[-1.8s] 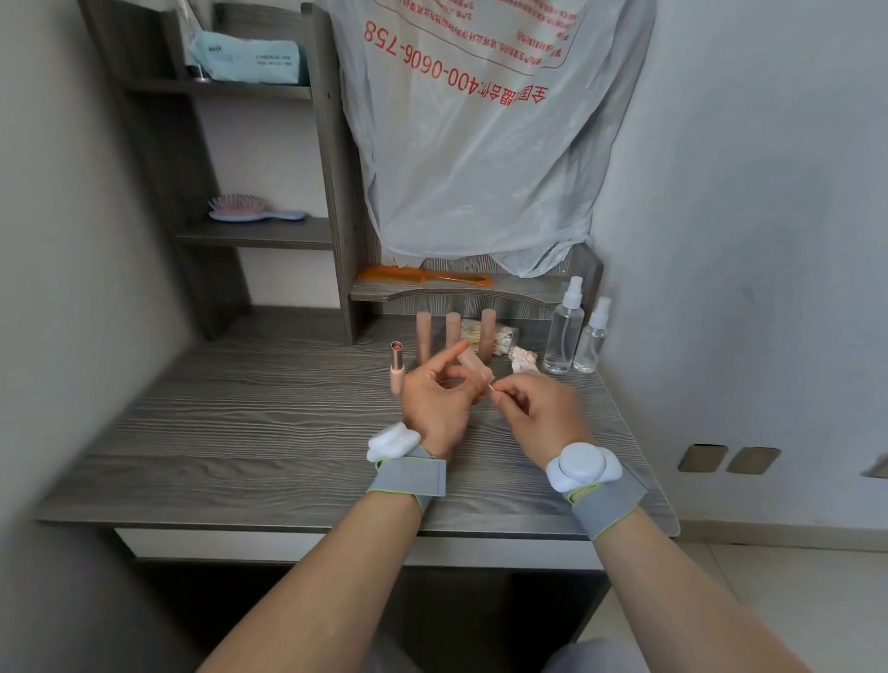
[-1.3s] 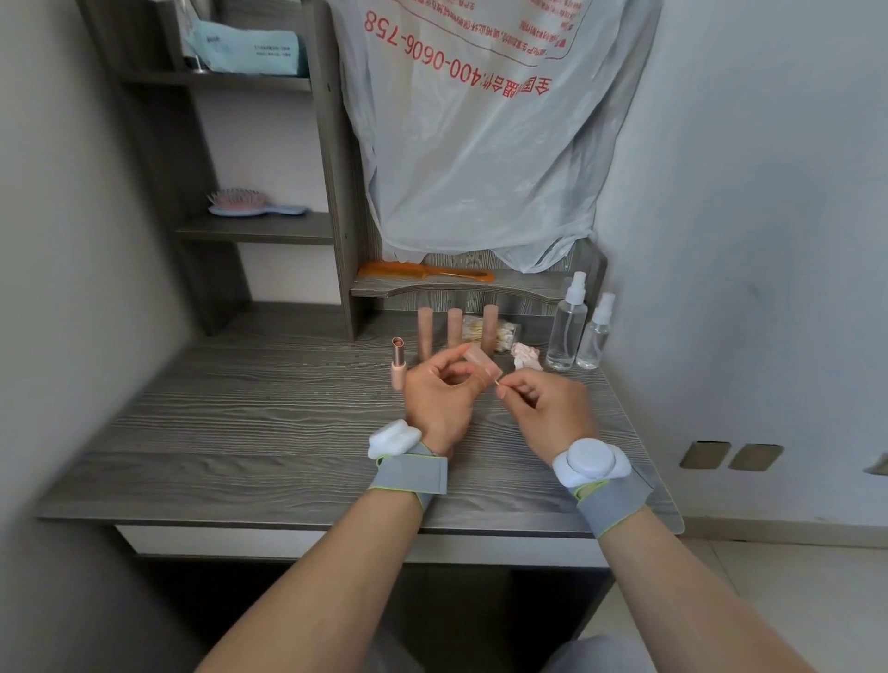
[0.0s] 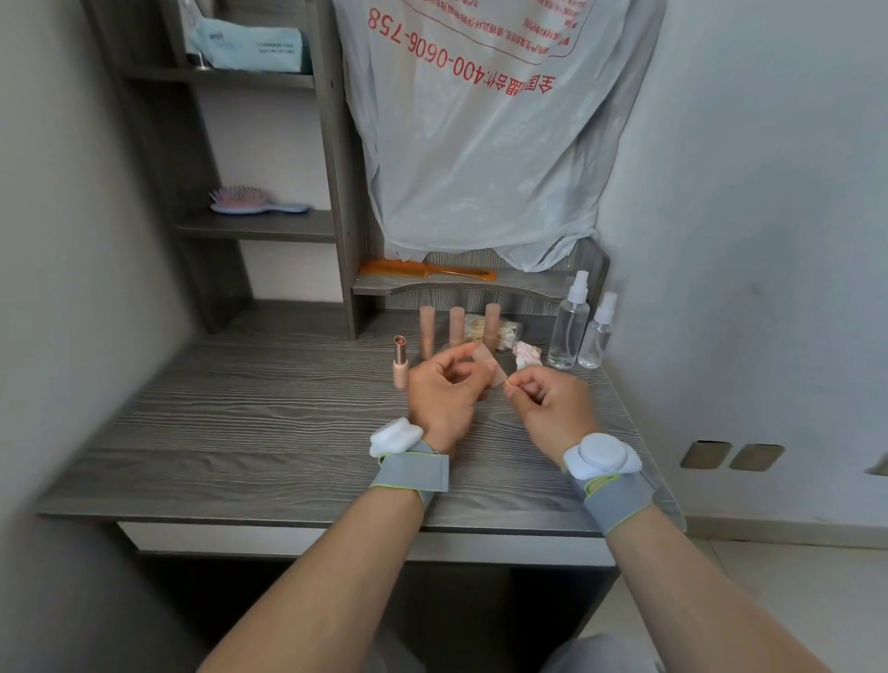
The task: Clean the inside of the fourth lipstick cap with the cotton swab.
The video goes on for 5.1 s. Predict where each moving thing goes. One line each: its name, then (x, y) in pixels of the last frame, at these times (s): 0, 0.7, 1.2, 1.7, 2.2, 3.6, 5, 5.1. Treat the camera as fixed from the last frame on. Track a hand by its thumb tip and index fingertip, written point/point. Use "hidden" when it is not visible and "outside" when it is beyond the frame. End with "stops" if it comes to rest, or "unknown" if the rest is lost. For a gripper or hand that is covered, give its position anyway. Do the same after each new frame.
pink lipstick cap: (490, 365) (476, 359) (464, 354) (454, 350) (453, 351) (480, 363) (462, 353) (458, 352)
cotton swab: (509, 384) (495, 385) (495, 379) (488, 381) (483, 386) (500, 385) (494, 380) (487, 384)
left hand: (487, 367)/(481, 350) (488, 372)/(470, 339) (475, 364)/(456, 335) (460, 360)/(444, 334) (458, 359)/(441, 333) (492, 371)/(473, 351) (472, 362)/(455, 336) (469, 359)/(451, 336)

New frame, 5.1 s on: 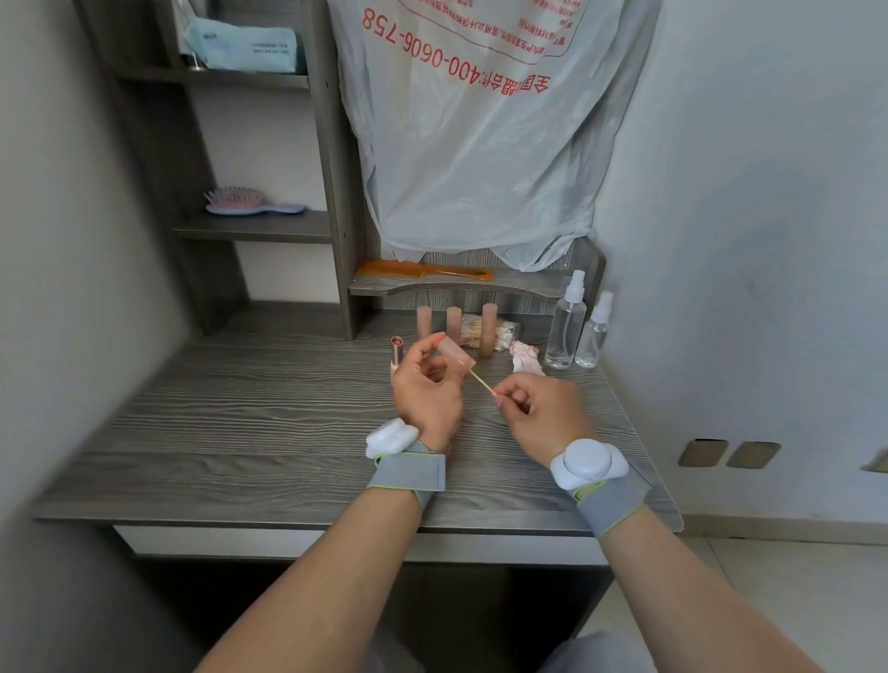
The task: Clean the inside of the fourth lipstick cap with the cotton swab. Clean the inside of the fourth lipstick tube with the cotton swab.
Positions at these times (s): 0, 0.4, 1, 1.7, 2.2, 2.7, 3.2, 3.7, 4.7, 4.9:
pink lipstick cap: (455, 352) (450, 352) (464, 360) (471, 365) (477, 370) stops
pink and gold lipstick tube: (397, 358) (397, 358) (397, 358) (397, 358) (397, 359) (428, 356) (461, 368) stops
cotton swab: (484, 384) (481, 388) (504, 360) (508, 357) (502, 362) (494, 364) (489, 364) (484, 374) (479, 379) (486, 367)
left hand: (466, 360)/(448, 336) (457, 360)/(442, 335) (470, 363)/(455, 343) (475, 362)/(452, 348) (408, 367)/(378, 347) (435, 353)/(432, 358) (473, 373)/(464, 371) (473, 381)/(462, 372) (467, 375)/(474, 363) (474, 383)/(471, 370)
right hand: (498, 397)/(491, 401) (497, 401)/(490, 405) (517, 378)/(511, 383) (522, 377)/(507, 377) (513, 378)/(505, 384) (508, 381)/(502, 386) (507, 380)/(494, 374) (500, 385)/(487, 382) (494, 388)/(482, 387) (502, 382)/(490, 380)

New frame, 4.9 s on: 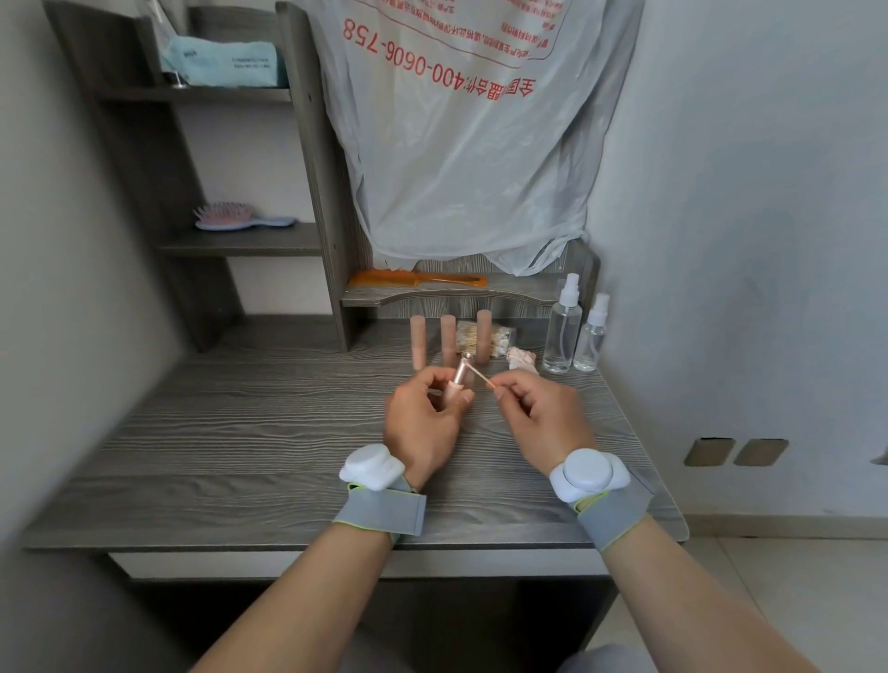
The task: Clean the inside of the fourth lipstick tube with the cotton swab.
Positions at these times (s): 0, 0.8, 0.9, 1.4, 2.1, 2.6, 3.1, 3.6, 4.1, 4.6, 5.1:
left hand: (470, 392)/(466, 379) (466, 390)/(464, 376) (464, 389)/(462, 376) (461, 390)/(462, 359) (468, 392)/(468, 367) (458, 390)/(465, 367) (468, 394)/(470, 370) (466, 392)/(467, 370) (456, 385)/(467, 364) (461, 386)/(466, 364) (463, 394)/(456, 365)

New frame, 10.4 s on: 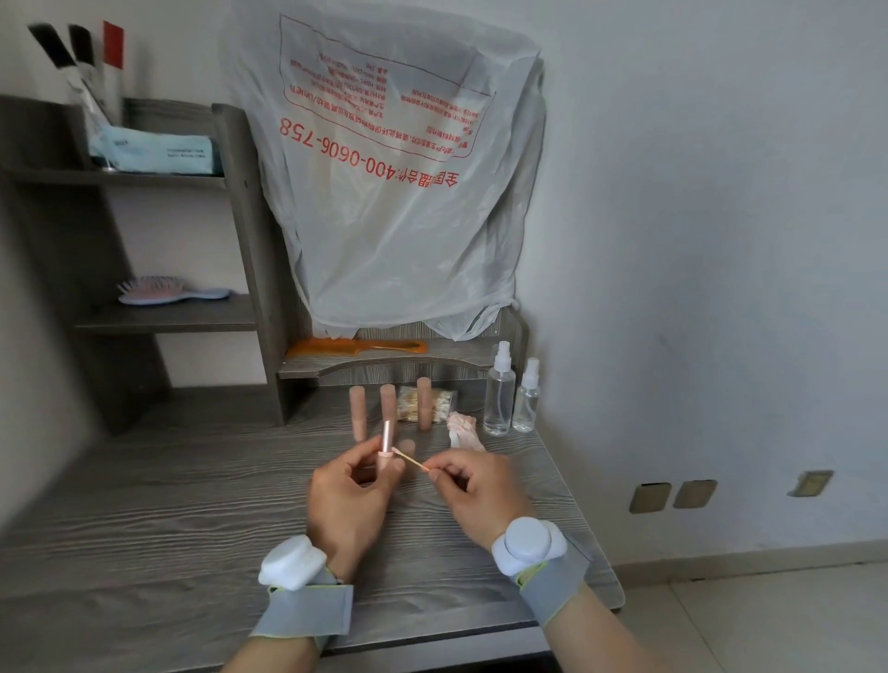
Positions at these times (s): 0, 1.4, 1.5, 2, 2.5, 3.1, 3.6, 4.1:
pink and gold lipstick tube: (386, 451) (394, 450) (391, 449) (398, 461) (389, 445) (405, 460) (402, 457) (372, 444)
cotton swab: (413, 462) (418, 464) (417, 462) (412, 464) (423, 447) (429, 460) (417, 461) (409, 481)
left hand: (400, 461)/(391, 433) (403, 463)/(401, 435) (398, 460)/(395, 433) (405, 475)/(401, 453) (386, 450)/(385, 438) (403, 470)/(406, 441) (407, 466)/(402, 451) (373, 449)/(371, 442)

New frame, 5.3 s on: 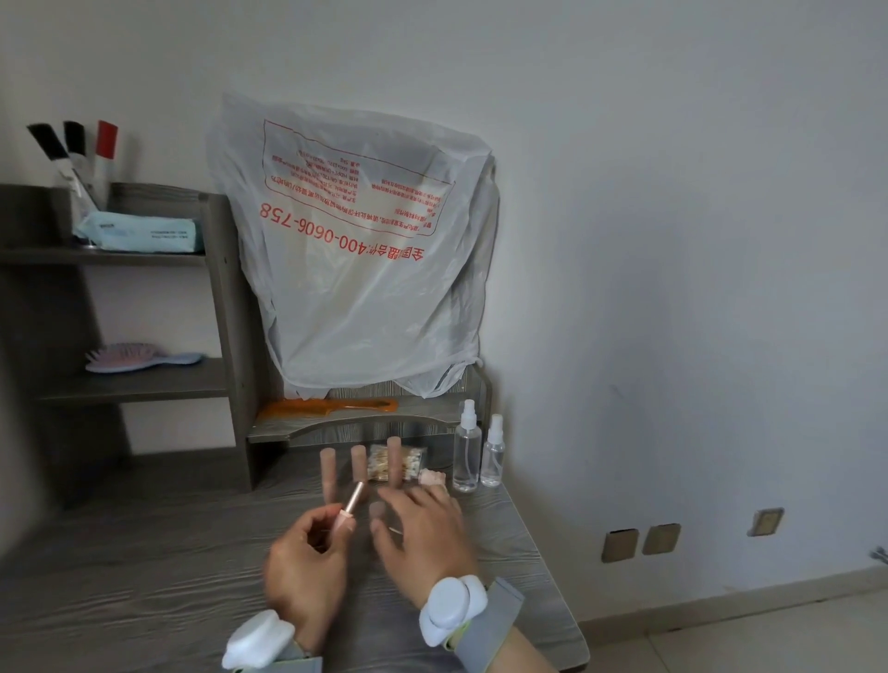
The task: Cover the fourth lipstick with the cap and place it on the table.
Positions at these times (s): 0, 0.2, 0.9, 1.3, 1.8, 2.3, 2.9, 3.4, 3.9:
pink lipstick cap: (377, 513) (378, 513) (399, 494) (389, 506) (384, 509) (382, 508) (336, 479) (297, 481) (297, 460)
pink and gold lipstick tube: (346, 512) (347, 513) (355, 522) (359, 527) (360, 530) (361, 530) (335, 505) (303, 504) (301, 486)
left hand: (350, 519)/(347, 509) (351, 520)/(347, 510) (359, 535)/(368, 510) (369, 538)/(375, 509) (370, 535)/(371, 502) (373, 535)/(372, 503) (347, 505)/(336, 492) (317, 498)/(305, 487) (310, 481)/(302, 471)
right hand: (376, 514)/(377, 486) (377, 521)/(369, 502) (411, 495)/(409, 482) (399, 497)/(398, 489) (395, 498)/(391, 491) (391, 504)/(384, 484) (371, 521)/(363, 488) (375, 531)/(365, 539) (375, 540)/(363, 527)

